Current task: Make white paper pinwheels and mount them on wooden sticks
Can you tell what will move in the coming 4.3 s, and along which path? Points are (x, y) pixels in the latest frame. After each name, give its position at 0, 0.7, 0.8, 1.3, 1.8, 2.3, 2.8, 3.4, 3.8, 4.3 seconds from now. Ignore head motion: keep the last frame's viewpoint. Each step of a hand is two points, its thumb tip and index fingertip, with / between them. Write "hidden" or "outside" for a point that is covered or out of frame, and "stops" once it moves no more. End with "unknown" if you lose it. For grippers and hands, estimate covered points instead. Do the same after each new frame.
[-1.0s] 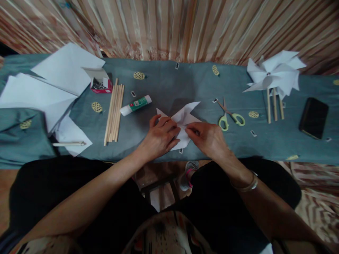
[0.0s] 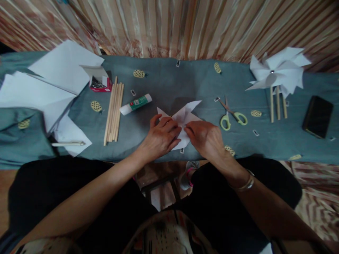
left hand: (180, 140)/(182, 134) (181, 141)/(184, 134) (181, 141)/(183, 134) (180, 140)/(183, 133) (180, 141)/(183, 133) (180, 139)/(182, 132) (166, 136)/(168, 125) (159, 143)/(155, 131) (156, 141)/(150, 130) (169, 137)/(166, 130)
right hand: (187, 128)/(188, 132) (187, 129)/(187, 133) (187, 129)/(186, 134) (185, 132)/(182, 132) (186, 134)/(181, 128) (185, 135)/(180, 128) (185, 135)/(181, 126) (183, 136)/(182, 133) (178, 152)/(181, 136) (181, 143)/(180, 137)

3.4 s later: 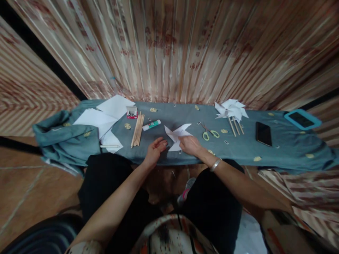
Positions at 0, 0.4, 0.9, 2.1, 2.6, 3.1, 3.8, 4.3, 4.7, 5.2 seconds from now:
white paper pinwheel: (176, 136) (176, 136) (177, 136) (181, 134) (182, 134) (179, 134) (175, 130) (164, 127) (139, 112) (105, 101)
left hand: (168, 143)/(164, 138) (165, 142)/(161, 138) (173, 139)/(171, 137) (183, 132)/(180, 134) (184, 135)/(182, 134) (183, 136)/(179, 133) (177, 132)/(172, 129) (165, 129)/(161, 127) (140, 113)/(135, 110) (108, 104)/(101, 100)
right hand: (181, 143)/(180, 142) (179, 152)/(180, 143) (180, 145)/(179, 143) (185, 142)/(179, 139) (187, 142)/(181, 136) (185, 145)/(178, 136) (196, 136)/(188, 131) (189, 135)/(185, 132) (186, 135)/(184, 135) (162, 129)/(161, 130)

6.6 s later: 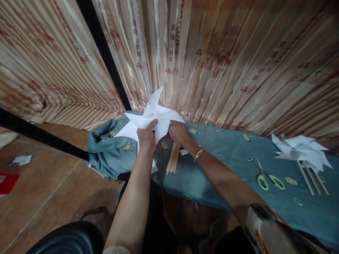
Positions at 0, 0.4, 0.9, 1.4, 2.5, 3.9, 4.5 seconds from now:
white paper pinwheel: (156, 118) (162, 120) (159, 120) (157, 118) hidden (205, 154) (210, 158)
small metal thumbtack: hidden (188, 145) hidden hidden (220, 174) (220, 178) (224, 175)
left hand: (157, 120)/(153, 113) (165, 123)/(159, 115) (161, 122)/(156, 117) (159, 120)/(154, 116) unknown
right hand: (169, 129)/(168, 130) (192, 141)/(190, 142) (176, 133)/(177, 136) (170, 129)/(168, 130) (219, 179)/(217, 178) (222, 185)/(215, 180) (227, 178)/(222, 180)

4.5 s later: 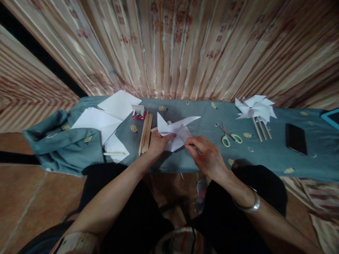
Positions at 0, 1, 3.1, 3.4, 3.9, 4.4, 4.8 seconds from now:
white paper pinwheel: (175, 132) (179, 137) (180, 139) (180, 139) (183, 141) stops
left hand: (177, 135)/(175, 131) (182, 140)/(180, 136) (185, 142)/(180, 138) (185, 142)/(181, 138) (186, 142)/(182, 138) (184, 143)/(180, 140) (184, 142)/(179, 140)
right hand: (187, 145)/(184, 149) (184, 143)/(184, 143) (185, 141)/(185, 143) (184, 142)/(185, 142) (188, 139)/(185, 137) (185, 142)/(184, 140) (185, 142)/(184, 141)

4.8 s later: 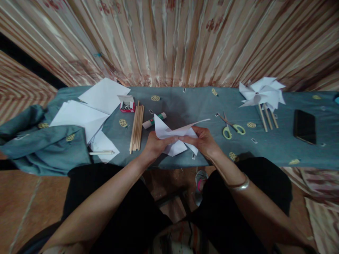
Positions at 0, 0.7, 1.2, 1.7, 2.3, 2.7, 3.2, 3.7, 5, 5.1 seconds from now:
white paper pinwheel: (178, 136) (177, 138) (178, 138) (177, 137) (177, 138) (176, 136) (176, 139) (179, 142) (183, 150) (182, 151)
small metal thumbtack: (179, 138) (178, 139) (178, 138) (178, 137) (178, 139) (177, 137) (176, 140) (179, 143) (184, 152) (183, 153)
left hand: (179, 138)/(174, 135) (178, 139)/(172, 137) (179, 139)/(173, 135) (178, 138)/(173, 135) (178, 139)/(174, 137) (177, 137)/(174, 133) (177, 140)/(174, 134) (182, 143)/(176, 135) (188, 155)/(181, 146) (188, 155)/(182, 146)
right hand: (179, 138)/(179, 136) (179, 140)/(179, 137) (178, 140)/(179, 138) (177, 139)/(179, 137) (177, 139)/(178, 136) (177, 138)/(176, 134) (176, 140)/(176, 139) (181, 146)/(178, 142) (186, 156)/(183, 149) (185, 156)/(184, 150)

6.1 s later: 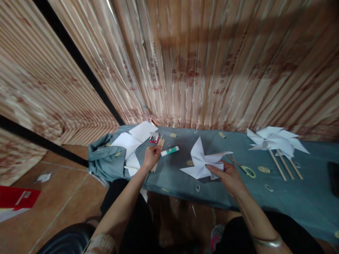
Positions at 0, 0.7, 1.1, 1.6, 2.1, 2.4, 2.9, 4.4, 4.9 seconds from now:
white paper pinwheel: (204, 164) (201, 163) (198, 163) (196, 164) (197, 165) (197, 179) (206, 175) (198, 180) (199, 168)
wooden stick: hidden hidden hidden (160, 155) (168, 151) (187, 180) hidden (187, 186) (182, 186)
small metal thumbtack: (206, 165) (202, 164) (199, 165) (197, 165) (199, 166) hidden hidden hidden (201, 167)
left hand: (159, 150)/(162, 149) (162, 147)/(161, 148) (162, 146)/(161, 149) (163, 147)/(162, 148) (172, 145)/(170, 145) (194, 168)/(189, 167) unknown
right hand: (206, 166)/(205, 162) (203, 165)/(202, 163) (201, 166)/(200, 164) (199, 166)/(198, 163) (200, 168)/(198, 165) (201, 184)/(199, 177) (214, 180)/(211, 174) (203, 181)/(203, 177) (202, 167)/(198, 164)

